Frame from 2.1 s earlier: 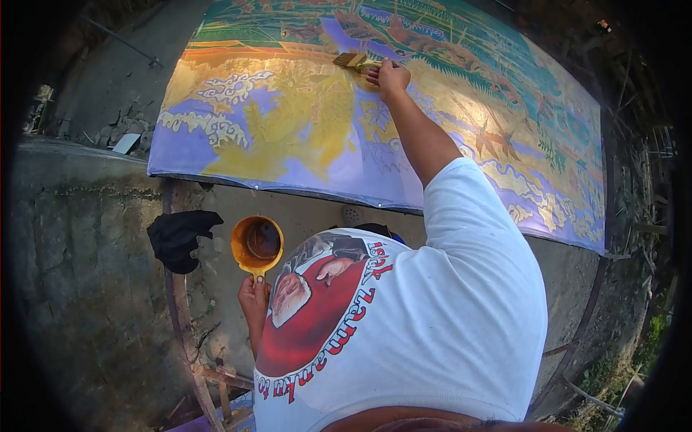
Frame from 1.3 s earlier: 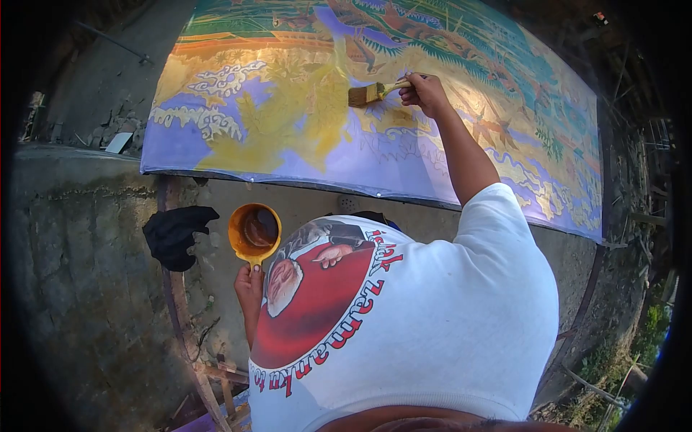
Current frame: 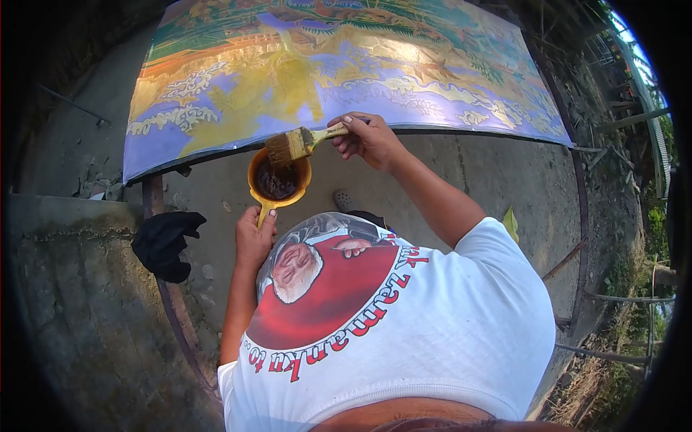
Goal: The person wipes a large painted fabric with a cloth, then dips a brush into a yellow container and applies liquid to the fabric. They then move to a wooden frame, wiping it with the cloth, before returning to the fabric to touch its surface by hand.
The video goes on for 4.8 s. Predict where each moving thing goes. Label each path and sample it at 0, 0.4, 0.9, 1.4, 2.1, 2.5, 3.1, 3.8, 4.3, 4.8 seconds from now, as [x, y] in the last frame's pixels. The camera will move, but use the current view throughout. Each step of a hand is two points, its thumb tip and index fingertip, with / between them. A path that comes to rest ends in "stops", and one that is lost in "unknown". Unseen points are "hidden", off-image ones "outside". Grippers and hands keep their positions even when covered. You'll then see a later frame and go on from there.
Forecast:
wide paintbrush: [309, 138] [347, 75] [375, 63] [374, 50] [380, 55] [390, 65] [402, 64] [394, 76] [397, 78] [351, 77]
yellow plastic dipper with handle: [279, 178] [271, 184] [273, 186] [286, 174] [293, 174] [296, 171] [297, 174] [293, 176] [288, 185] [292, 182]
left hand: [273, 209]/[272, 214] [269, 212]/[272, 218] [277, 215]/[281, 222] [290, 201]/[294, 208] [297, 201]/[301, 209] [298, 197]/[302, 205] [298, 200]/[303, 207] [287, 203]/[290, 210] [282, 210]/[285, 216] [284, 209]/[287, 215]
right hand: [343, 118]/[331, 127] [367, 65]/[359, 70] [397, 56]/[389, 60] [393, 41]/[389, 46] [398, 39]/[392, 46] [411, 52]/[406, 58] [422, 59]/[415, 61] [417, 76]/[408, 77] [420, 78]/[411, 79] [378, 68]/[370, 71]

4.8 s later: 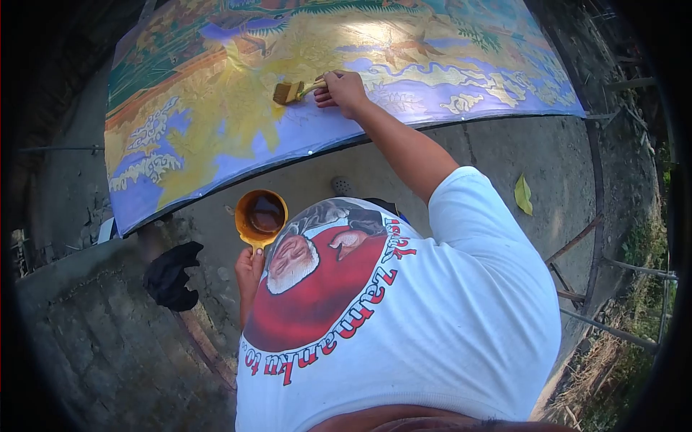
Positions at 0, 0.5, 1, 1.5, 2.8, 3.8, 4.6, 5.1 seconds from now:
wide paintbrush: [299, 90] [292, 110] [250, 234] [314, 139] [391, 106] [404, 95] [413, 112] [414, 102]
yellow plastic dipper with handle: [261, 218] [256, 228] [252, 225] [244, 229] [271, 225] [277, 220] stops
left hand: [257, 247]/[261, 251] [254, 256]/[259, 258] [252, 256]/[251, 256] [245, 258]/[247, 261] [269, 254]/[274, 257] [273, 251]/[276, 253] stops
right hand: [330, 71]/[322, 76] [315, 81]/[310, 90] [258, 226]/[257, 217] [356, 125]/[344, 129] [418, 99]/[407, 102] [429, 90]/[418, 91] [444, 92]/[434, 98] [442, 89]/[433, 94]

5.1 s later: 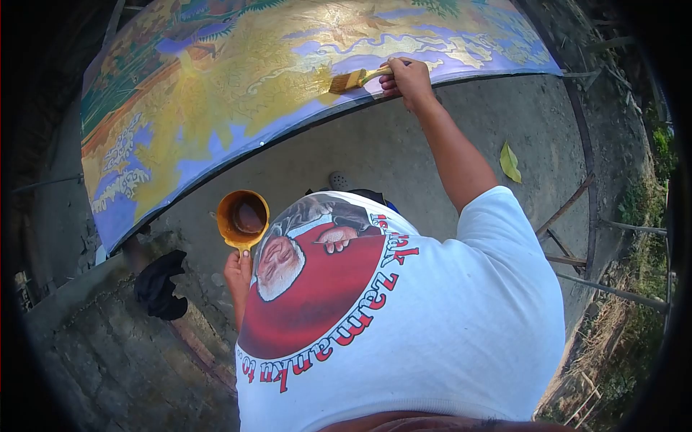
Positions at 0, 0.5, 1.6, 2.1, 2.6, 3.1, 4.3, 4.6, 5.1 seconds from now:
wide paintbrush: [361, 77] [336, 69] [362, 68] [372, 71] [360, 86] [353, 88] [373, 91] [382, 87] [372, 71]
yellow plastic dipper with handle: [242, 218] [247, 214] [253, 210] [259, 206] [266, 196] stops
left hand: [244, 249]/[248, 251] [248, 245]/[253, 247] [256, 239]/[262, 240] [261, 235]/[266, 236] [266, 226]/[271, 228] stops
right hand: [388, 58]/[381, 65] [365, 40]/[357, 49] [384, 64]/[371, 59] [400, 65]/[387, 60] [385, 96]/[371, 86] [374, 101]/[361, 90] [393, 107]/[382, 95] [402, 102]/[390, 90] [396, 47]/[386, 52]

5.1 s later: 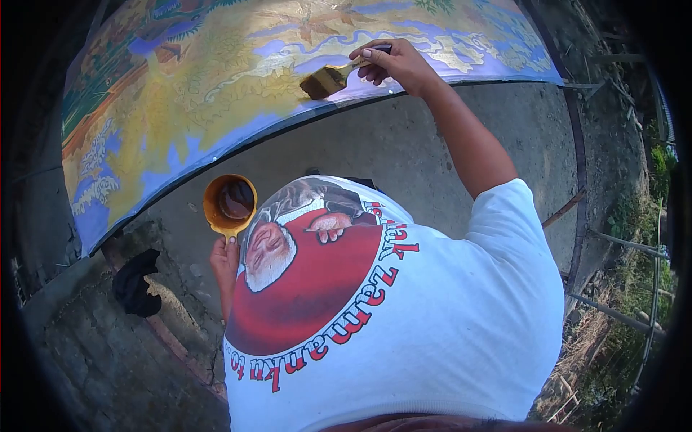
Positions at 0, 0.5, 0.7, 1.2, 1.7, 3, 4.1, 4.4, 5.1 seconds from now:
wide paintbrush: [337, 75] [341, 71] [352, 67] [276, 102] [251, 114] [242, 127] [188, 140] [170, 158] [154, 146]
yellow plastic dipper with handle: [230, 204] [230, 206] [232, 208] [234, 203] [233, 213] [190, 232] [189, 253] [187, 257] [189, 270]
left hand: [231, 235]/[236, 237] [232, 238]/[237, 238] [234, 239]/[239, 240] [234, 236]/[238, 235] [235, 245]/[239, 245] [197, 259]/[201, 263] [198, 277]/[203, 279] [197, 281]/[202, 283] [200, 293]/[205, 293]
right hand: [366, 47]/[356, 53] [348, 36]/[347, 47] [366, 31]/[364, 42] [299, 63]/[299, 75] [272, 74]/[274, 85] [263, 96]/[261, 108] [204, 110]/[205, 119] [176, 121]/[180, 133] [159, 114]/[162, 122]

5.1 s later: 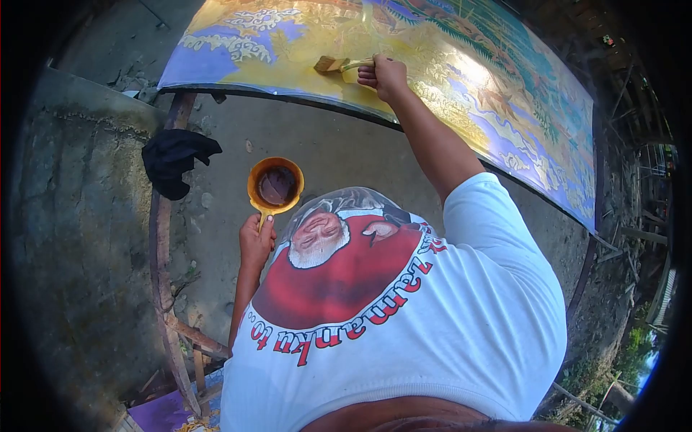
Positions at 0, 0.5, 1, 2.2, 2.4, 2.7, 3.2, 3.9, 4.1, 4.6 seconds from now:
wide paintbrush: [344, 65] [348, 93] [319, 72] [399, 101] [401, 83] [421, 68] [386, 61] [387, 43] [384, 24] [374, 8]
yellow plastic dipper with handle: [276, 186] [267, 186] [266, 182] [288, 161] [297, 160] [295, 173] [280, 187] [258, 172] [255, 163] [262, 157]
left hand: [270, 214]/[270, 219] [263, 212]/[263, 218] [262, 208]/[262, 216] [276, 185]/[275, 192] [285, 185]/[283, 192] [286, 198]/[286, 205] [276, 214]/[279, 219] [251, 196]/[254, 204] [253, 189]/[256, 197] [259, 181]/[262, 191]
right hand: [376, 51]/[368, 57] [383, 76]/[373, 84] [317, 40]/[324, 50] [438, 102]/[428, 106] [426, 80]/[416, 87] [445, 66]/[435, 69] [412, 54]/[404, 59] [414, 45]/[405, 46] [409, 27]/[400, 28] [401, 10]/[392, 12]

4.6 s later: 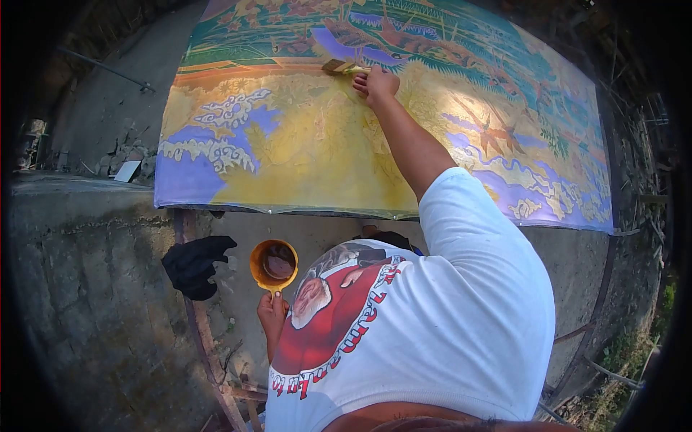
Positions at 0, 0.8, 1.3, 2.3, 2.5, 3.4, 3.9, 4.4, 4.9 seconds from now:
wide paintbrush: [346, 69] [325, 71] [333, 105] [302, 130] [304, 130] [316, 184] [268, 191] [239, 197] [291, 215]
yellow plastic dipper with handle: [274, 266] [276, 272] [273, 276] [268, 276] [268, 277] [270, 278] [272, 279] [270, 299] [272, 296]
left hand: [277, 290]/[281, 297] [279, 294]/[284, 300] [278, 298]/[282, 300] [272, 298]/[277, 301] [273, 300]/[277, 302] [275, 301]/[277, 303] [274, 302]/[277, 303] [275, 320]/[278, 322] [274, 318]/[278, 320]
right hand: [377, 64]/[367, 69] [348, 62]/[342, 68] [360, 84]/[354, 92] [329, 103]/[323, 112] [327, 104]/[322, 114] [345, 153]/[338, 163] [292, 169]/[288, 177] [261, 171]/[258, 178] [317, 186]/[312, 197]

